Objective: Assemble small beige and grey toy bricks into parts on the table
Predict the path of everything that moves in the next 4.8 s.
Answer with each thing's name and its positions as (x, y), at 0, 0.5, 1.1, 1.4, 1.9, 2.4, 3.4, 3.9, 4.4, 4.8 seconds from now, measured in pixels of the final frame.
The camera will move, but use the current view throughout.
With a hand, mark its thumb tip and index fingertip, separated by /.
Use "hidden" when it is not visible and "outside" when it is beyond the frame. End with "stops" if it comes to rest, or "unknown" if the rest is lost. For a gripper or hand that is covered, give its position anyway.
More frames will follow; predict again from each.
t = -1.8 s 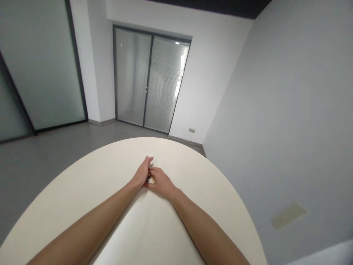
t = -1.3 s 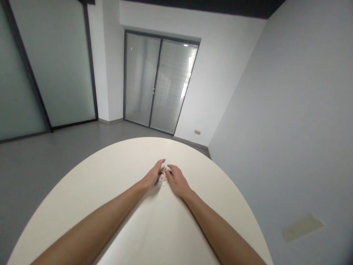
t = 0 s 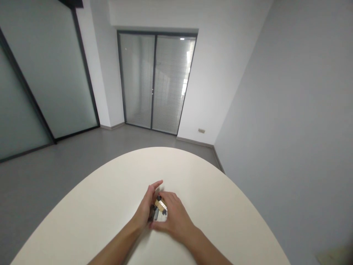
pile of small beige and grey toy bricks: (159, 209) (154, 212) (156, 215) (152, 210) hidden hidden (130, 188) (132, 192) (122, 201) (122, 197)
left hand: (151, 184)/(163, 181) (149, 184)/(160, 180) (149, 183)/(161, 181) (147, 180)/(157, 180) (171, 204)/(169, 188) (156, 196)/(157, 186) (131, 188)/(133, 184) (131, 191)/(134, 184) (121, 194)/(123, 184) (128, 197)/(125, 183)
right hand: (151, 228)/(155, 198) (149, 220)/(146, 204) (151, 225)/(149, 204) (148, 217)/(145, 198) (180, 188)/(176, 186) (189, 194)/(182, 195) (184, 198)/(180, 201) (183, 199)/(180, 202) stops

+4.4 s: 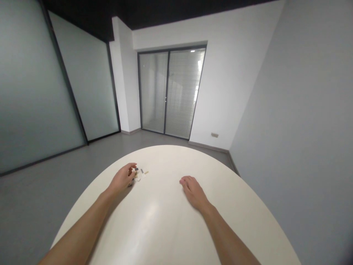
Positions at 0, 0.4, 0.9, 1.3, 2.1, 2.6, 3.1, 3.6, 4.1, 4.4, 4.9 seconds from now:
pile of small beige and grey toy bricks: (136, 175) (135, 174) (143, 169) (144, 169) (142, 170) (146, 169) (144, 174) stops
left hand: (135, 171)/(137, 165) (140, 176)/(138, 167) (151, 173)/(147, 167) (144, 170)/(146, 171) (147, 170)/(144, 167) (147, 170)/(147, 169) (170, 179)/(170, 171) (180, 187)/(179, 178) (180, 187)/(180, 178) (180, 188)/(180, 178) (178, 184)/(178, 179)
right hand: (182, 180)/(180, 184) (182, 181)/(180, 185) (183, 178)/(181, 184) (182, 179)/(180, 184) (182, 180)/(179, 183) (182, 180)/(180, 183) (184, 181)/(185, 175) stops

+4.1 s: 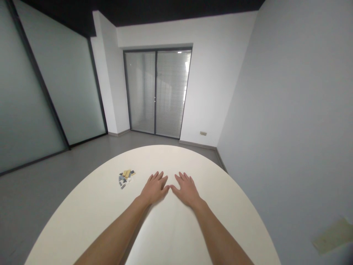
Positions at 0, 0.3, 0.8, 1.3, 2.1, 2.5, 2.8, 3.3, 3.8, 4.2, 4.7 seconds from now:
small beige toy brick assembly: hidden hidden hidden hidden hidden hidden (157, 174) (169, 179) stops
left hand: (168, 186)/(168, 177) (168, 187)/(168, 177) (166, 183)/(166, 178) (131, 171)/(129, 167) (126, 171)/(128, 164) (133, 168)/(136, 162) (159, 175)/(160, 171) (172, 180)/(170, 175) (171, 177)/(171, 177) stops

